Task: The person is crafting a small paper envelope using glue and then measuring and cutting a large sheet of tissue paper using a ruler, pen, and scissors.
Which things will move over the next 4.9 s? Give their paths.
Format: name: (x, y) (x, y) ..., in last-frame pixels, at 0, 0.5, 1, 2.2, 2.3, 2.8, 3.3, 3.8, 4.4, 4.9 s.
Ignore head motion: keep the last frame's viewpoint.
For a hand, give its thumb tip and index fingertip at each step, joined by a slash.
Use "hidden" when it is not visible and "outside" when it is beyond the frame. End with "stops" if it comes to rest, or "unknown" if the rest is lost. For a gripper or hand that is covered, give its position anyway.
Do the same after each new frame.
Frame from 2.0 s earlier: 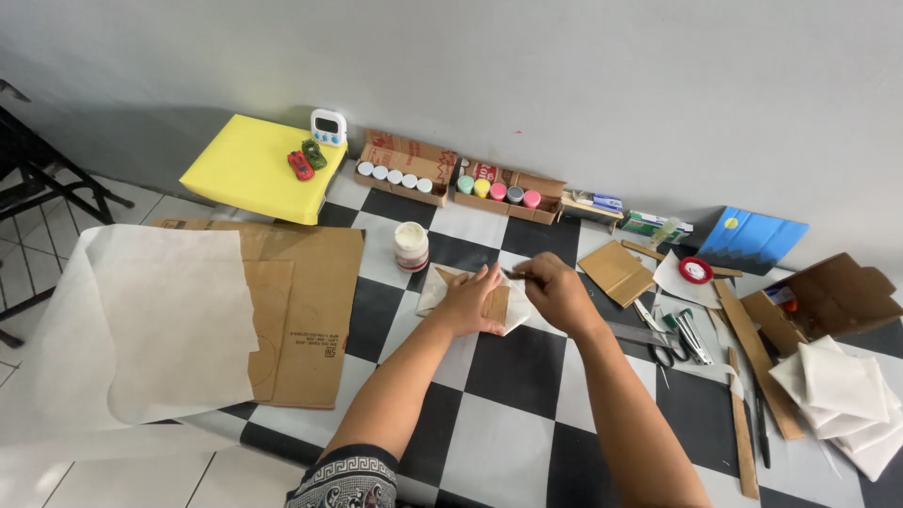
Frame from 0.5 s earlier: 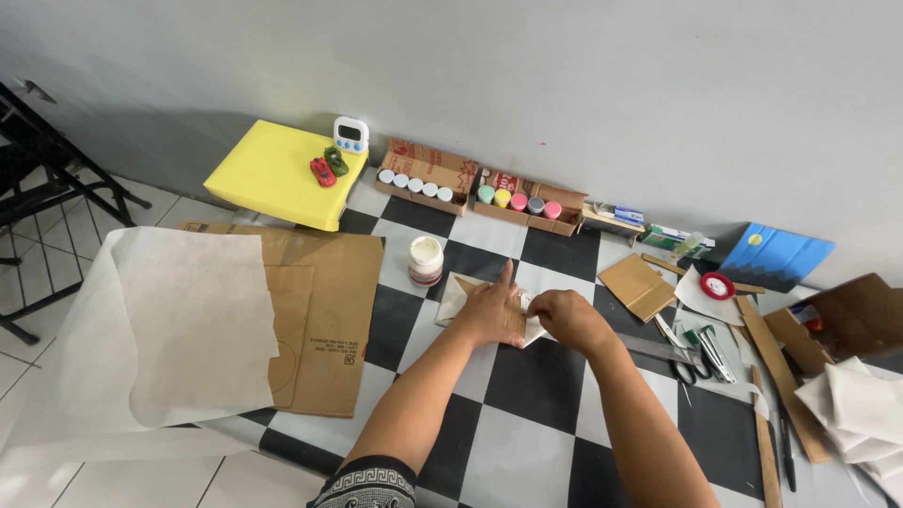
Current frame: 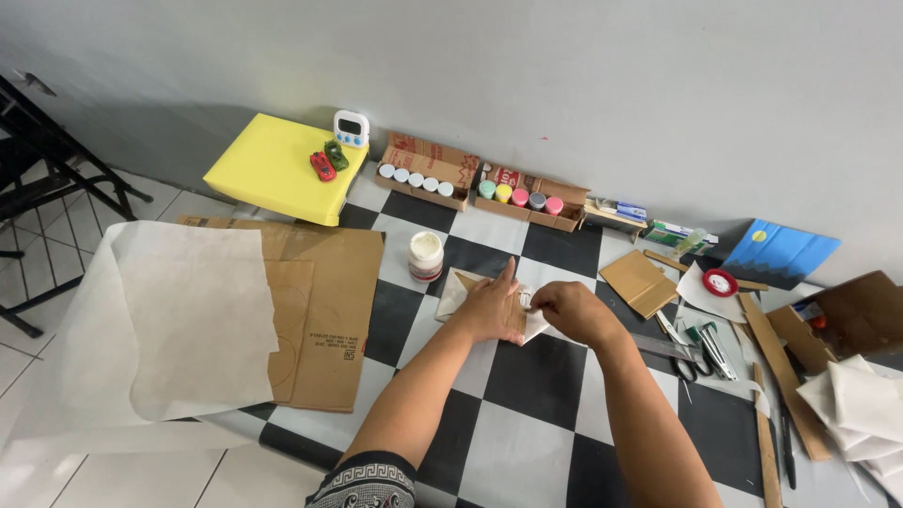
paper-wrapped cardboard envelope: (490, 305) (491, 306) (491, 305) (488, 306) (487, 305) (459, 297) (491, 302) (497, 302) (491, 305) (484, 304)
clear plastic ruler: (650, 344) (650, 344) (650, 344) (650, 344) (650, 344) (650, 344) (625, 338) (593, 352) (554, 335) (544, 330)
small brown glue spreader: (533, 308) (536, 319) (525, 338) (524, 313) (526, 328) (430, 235) (429, 250) stops
left hand: (524, 348)/(512, 261) (518, 343)/(514, 264) (517, 343)/(515, 266) (516, 342)/(513, 268) (516, 341)/(513, 268) (514, 337)/(515, 280) (523, 322)/(511, 269) (529, 320)/(516, 276) (526, 321)/(511, 270) (520, 322)/(520, 275)
right hand: (547, 308)/(530, 304) (557, 328)/(542, 325) (539, 345)/(529, 346) (535, 320)/(524, 317) (541, 330)/(527, 330) (444, 234)/(431, 234) (619, 332)/(613, 317) (592, 349)/(589, 335) (550, 334)/(545, 310) (544, 334)/(532, 310)

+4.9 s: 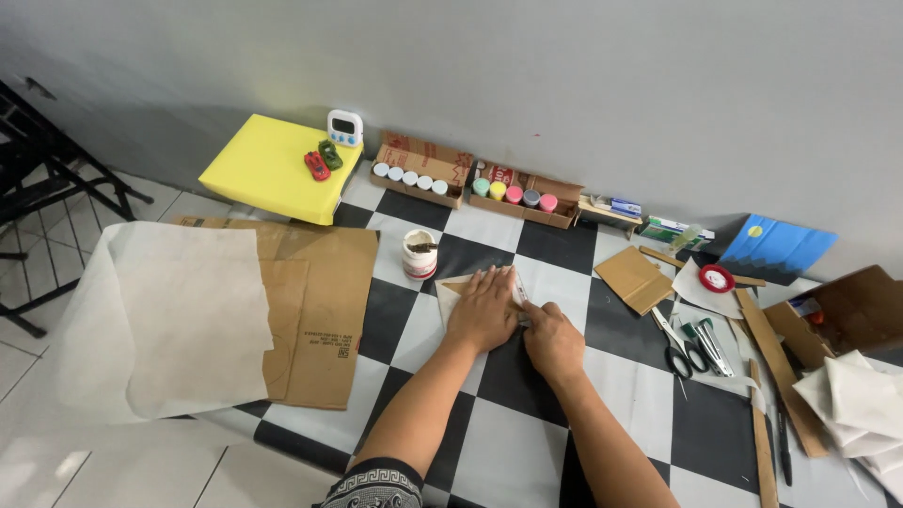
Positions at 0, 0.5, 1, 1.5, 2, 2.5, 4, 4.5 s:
clear plastic ruler: (536, 325) (530, 323) (525, 324) (576, 319) (584, 318) (585, 318) (585, 288) (577, 286)
left hand: (513, 317)/(513, 270) (498, 299)/(507, 268) (498, 297)/(503, 259) (494, 303)/(498, 256) (496, 303)/(499, 252) (495, 304)/(504, 258) (517, 326)/(496, 253) (517, 327)/(496, 253)
right hand: (537, 330)/(526, 305) (529, 326)/(520, 310) (527, 330)/(515, 321) (578, 326)/(572, 298) (517, 298)/(519, 300) (543, 280)/(544, 280) (578, 288)/(573, 270) (561, 281)/(551, 269)

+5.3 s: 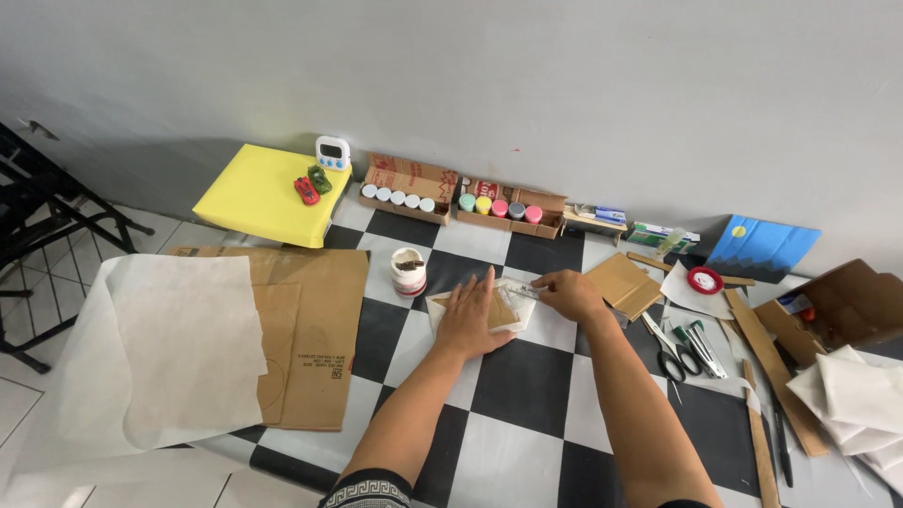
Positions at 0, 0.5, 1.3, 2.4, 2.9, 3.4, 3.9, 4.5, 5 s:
clear plastic ruler: (564, 299) (563, 310) (569, 298) (592, 339) (534, 341) (528, 338) (527, 342) (575, 327) (559, 316)
left hand: (510, 339)/(491, 268) (509, 337)/(488, 275) (509, 336)/(492, 289) (511, 336)/(494, 291) (514, 335)/(494, 290) (503, 329)/(497, 277) (495, 324)/(498, 283) (492, 317)/(498, 295) (488, 315)/(498, 297)
right hand: (542, 296)/(535, 286) (550, 302)/(538, 291) (550, 288)/(538, 277) (586, 333)/(577, 313) (528, 330)/(527, 307) (520, 334)/(510, 322) (525, 337)/(509, 337) (556, 317)/(547, 301) (533, 312)/(519, 304)

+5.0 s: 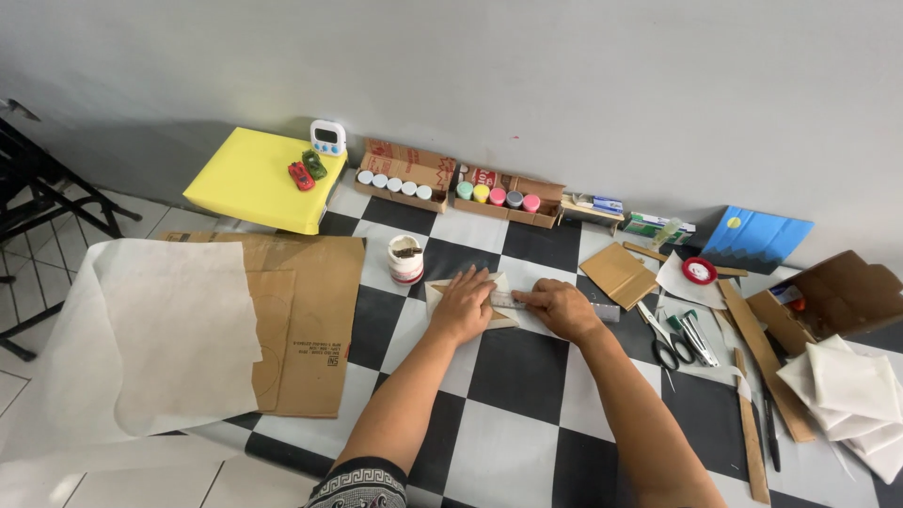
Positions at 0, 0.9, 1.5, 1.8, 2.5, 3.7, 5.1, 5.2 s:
clear plastic ruler: (556, 306) (558, 324) (552, 299) (547, 289) (540, 309) (530, 318) stops
left hand: (485, 305)/(495, 287) (494, 321)/(497, 290) (494, 328)/(497, 288) (491, 328)/(497, 266) (490, 325)/(498, 268) (493, 324)/(495, 292) (493, 324)/(495, 271) (494, 324)/(496, 272)
right hand: (530, 303)/(516, 294) (527, 320)/(514, 311) (522, 298)/(512, 291) (521, 287)/(510, 285) (524, 295)/(518, 280) (517, 296)/(518, 282) (519, 290)/(521, 274) (521, 291)/(521, 273)

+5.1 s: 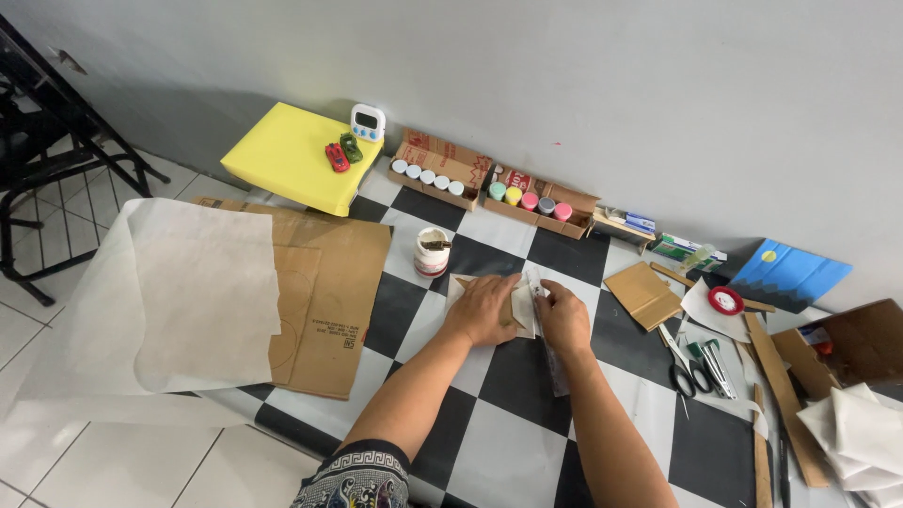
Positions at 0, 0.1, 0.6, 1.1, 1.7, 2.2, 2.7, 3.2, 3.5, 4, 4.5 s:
paper-wrapped cardboard envelope: (491, 306) (492, 307) (490, 305) (492, 305) (490, 305) (489, 305) (492, 306) (490, 334) (487, 335) (526, 311) (523, 319)
clear plastic ruler: (546, 330) (547, 330) (562, 326) (587, 333) (599, 343) (604, 344) (600, 352) (611, 363) (618, 371) stops
left hand: (511, 329)/(519, 277) (512, 329)/(519, 277) (509, 329)/(519, 277) (511, 327)/(515, 299) (511, 326)/(515, 302) (512, 326)/(516, 305) (510, 321)/(525, 291) (422, 277)/(436, 265) (430, 317)/(417, 304) (469, 318)/(471, 299) (476, 317)/(472, 292)
right hand: (540, 299)/(543, 282) (541, 300)/(543, 282) (550, 312)/(539, 296) (546, 328)/(540, 320) (556, 336)/(552, 327) (559, 341)/(553, 328) (569, 345)/(566, 327) (578, 335)/(580, 314) (536, 324)/(535, 305) (558, 320)/(562, 315) (593, 329)/(603, 309)

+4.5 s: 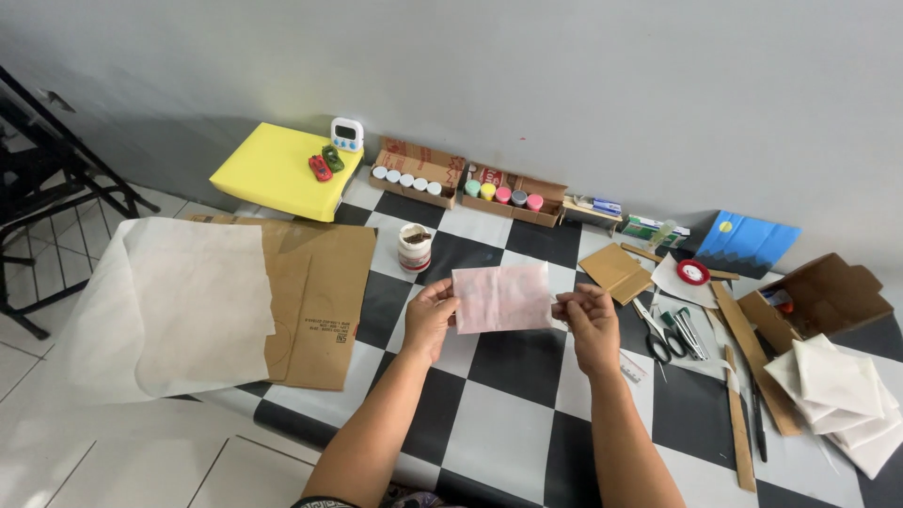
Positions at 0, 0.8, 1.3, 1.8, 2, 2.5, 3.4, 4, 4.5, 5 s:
paper-wrapped cardboard envelope: (502, 298) (514, 314) (585, 258) (586, 275) stops
large white tissue paper sheet: (171, 312) (171, 312) (171, 312) (171, 312) (171, 312) (171, 312) (171, 312) (171, 312) (175, 339) (262, 349)
left hand: (461, 304)/(456, 281) (477, 299)/(473, 296) (466, 285)/(474, 281) (430, 283)/(470, 258) (445, 286)/(470, 264) (527, 293)/(540, 285) (407, 311)/(402, 308) (367, 338)/(358, 347) (279, 356)/(267, 345) (387, 352)/(386, 331)
right hand: (571, 306)/(578, 286) (550, 320)/(562, 300) (623, 280)/(638, 264) (530, 314)/(524, 290) (497, 323)/(508, 291) (525, 317)/(503, 313) (441, 346)/(447, 317) (375, 360)/(376, 347) (376, 367)/(373, 353) (404, 322)/(394, 317)

